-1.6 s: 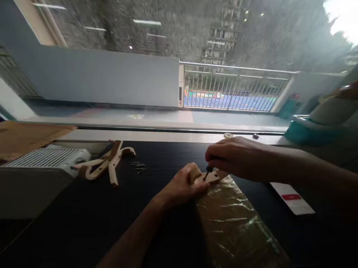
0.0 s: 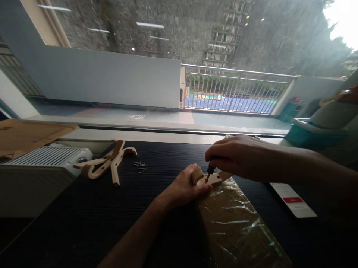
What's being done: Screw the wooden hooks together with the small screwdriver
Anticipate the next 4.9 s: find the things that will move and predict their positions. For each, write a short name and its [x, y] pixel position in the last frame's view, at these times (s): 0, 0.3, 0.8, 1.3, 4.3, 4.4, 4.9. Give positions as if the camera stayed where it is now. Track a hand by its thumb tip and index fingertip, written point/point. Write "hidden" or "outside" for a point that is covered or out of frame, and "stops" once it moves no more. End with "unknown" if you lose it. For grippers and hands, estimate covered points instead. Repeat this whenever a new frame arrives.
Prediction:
small black-handled screwdriver: [210, 170] [211, 167] [212, 168] [211, 167] [205, 175] [213, 160] [208, 151]
wooden hook assembly: [214, 178] [214, 177] [214, 178] [213, 177] hidden [189, 161] [191, 164]
tape-wrapped brown box: [238, 223] [238, 223] [238, 223] [238, 223] hidden [165, 171] [163, 178]
right hand: [215, 163]/[213, 168] [210, 157]/[213, 160] [216, 159]/[216, 163] [208, 154]/[217, 160] [209, 172]/[204, 175] [218, 164]/[212, 161] [208, 157]/[199, 152]

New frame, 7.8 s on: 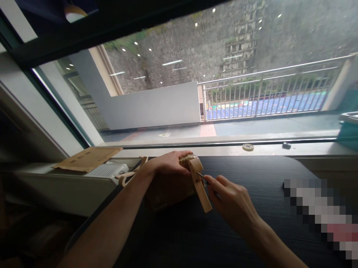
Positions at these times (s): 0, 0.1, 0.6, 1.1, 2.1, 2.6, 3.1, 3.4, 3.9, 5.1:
small black-handled screwdriver: [207, 182] [203, 180] [209, 175] [213, 177] [215, 177] [209, 175] [217, 166] [217, 179] [204, 179] [205, 191]
wooden hook assembly: [199, 183] [199, 182] [204, 181] [204, 181] [204, 180] [203, 180] [197, 172] [186, 146] [194, 141] [193, 180]
tape-wrapped brown box: [171, 188] [170, 189] [172, 192] [173, 196] [173, 195] [172, 196] [166, 191] [192, 163] [190, 160] [200, 159]
left hand: [192, 175]/[197, 157] [192, 174]/[196, 157] [195, 174]/[194, 159] [196, 175]/[193, 157] [196, 174]/[192, 157] [196, 174]/[191, 159] [188, 165]/[188, 153] [181, 171]/[173, 156] [183, 128]/[189, 131] [185, 160]/[184, 151]
right hand: [211, 187]/[203, 178] [214, 187]/[203, 178] [218, 183]/[207, 180] [210, 180]/[206, 175] [214, 179]/[214, 177] [221, 181]/[214, 181] [220, 168]/[217, 165] [221, 182]/[215, 176] [207, 184]/[203, 174] [210, 196]/[202, 187]

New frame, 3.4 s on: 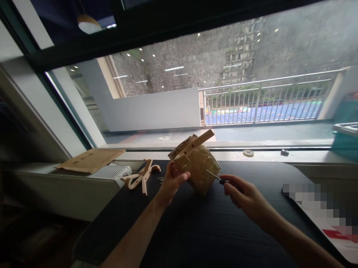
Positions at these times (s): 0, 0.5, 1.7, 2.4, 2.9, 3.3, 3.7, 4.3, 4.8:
small black-handled screwdriver: [222, 181] [208, 181] [209, 193] [204, 193] [203, 192] [204, 187] [199, 186] [207, 190] [208, 189]
wooden hook assembly: [191, 149] [199, 145] [197, 182] [190, 177] [196, 183] [196, 180] [193, 180] [198, 180] [199, 181]
tape-wrapped brown box: [197, 165] [195, 163] [204, 162] [204, 165] [206, 165] [197, 162] [198, 160] stops
left hand: [187, 173]/[179, 159] [190, 133]/[194, 135] [191, 162]/[188, 153] [180, 156]/[183, 162] [193, 159]/[187, 155] [184, 157]/[190, 158] [184, 157]/[190, 156] [196, 175]/[188, 160] [198, 176]/[189, 163]
right hand: [225, 183]/[219, 178] [211, 186]/[206, 177] [214, 197]/[206, 189] [209, 197]/[202, 189] [211, 198]/[203, 190] [212, 193]/[205, 186] [208, 194]/[200, 187] [210, 194]/[204, 185] [208, 191]/[202, 185]

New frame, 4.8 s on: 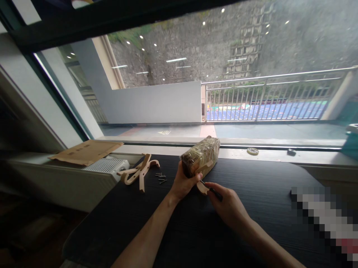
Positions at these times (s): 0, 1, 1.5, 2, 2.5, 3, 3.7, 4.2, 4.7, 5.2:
left hand: [200, 175]/[190, 161] [182, 159]/[190, 159] [189, 160]/[189, 154] [196, 165]/[194, 157] [186, 162]/[188, 154] [190, 164]/[191, 158] [203, 174]/[194, 160] [202, 183]/[194, 165] [203, 182]/[193, 165] [202, 180]/[191, 166]

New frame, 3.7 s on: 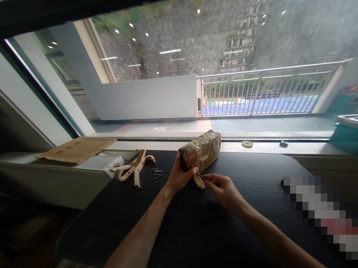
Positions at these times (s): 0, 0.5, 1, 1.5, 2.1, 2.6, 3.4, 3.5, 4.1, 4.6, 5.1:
wooden hook assembly: [199, 173] [197, 172] [198, 172] [196, 169] [194, 167] stops
left hand: [198, 168]/[189, 155] [198, 176]/[189, 159] [198, 175]/[188, 159] [197, 173]/[187, 160] [197, 174]/[187, 161] [198, 173]/[186, 161] stops
right hand: [206, 182]/[201, 179] [211, 186]/[205, 178] [208, 181]/[202, 179] [212, 185]/[203, 179] [209, 177]/[204, 175] [211, 185]/[201, 177] [212, 187]/[201, 178] [209, 187]/[200, 178] [212, 184]/[202, 175] [208, 179]/[205, 177] [213, 185]/[201, 175]

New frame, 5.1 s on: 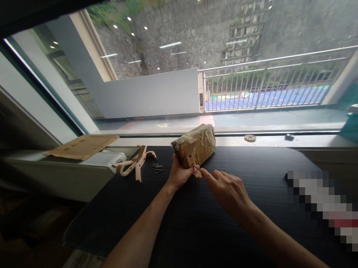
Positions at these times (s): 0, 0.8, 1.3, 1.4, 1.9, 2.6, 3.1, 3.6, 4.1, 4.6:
small black-handled screwdriver: [200, 170] [203, 172] [206, 175] [205, 173] [201, 171] [219, 164] [216, 167] [208, 169] [207, 173] [203, 175]
wooden hook assembly: [192, 161] [194, 163] [194, 162] [194, 163] [194, 162] [186, 153] [186, 151] [187, 152] [190, 157] [196, 165]
tape-wrapped brown box: [195, 146] [196, 146] [196, 146] [196, 147] [196, 146] [196, 144] [200, 146] [201, 146] stops
left hand: [198, 166]/[184, 156] [196, 168]/[184, 153] [197, 169]/[185, 156] [197, 169]/[185, 156] [198, 168]/[185, 157] [194, 161]/[184, 153] [187, 162]/[185, 148] [192, 165]/[186, 149] [196, 167]/[190, 156] [200, 172]/[190, 157]
right hand: [213, 180]/[201, 169] [214, 179]/[204, 172] [207, 178]/[203, 171] [207, 175]/[204, 172] [211, 180]/[200, 171] [220, 167]/[215, 162] [217, 171]/[214, 164] [212, 176]/[206, 166] [212, 177]/[205, 168] [215, 184]/[203, 174]

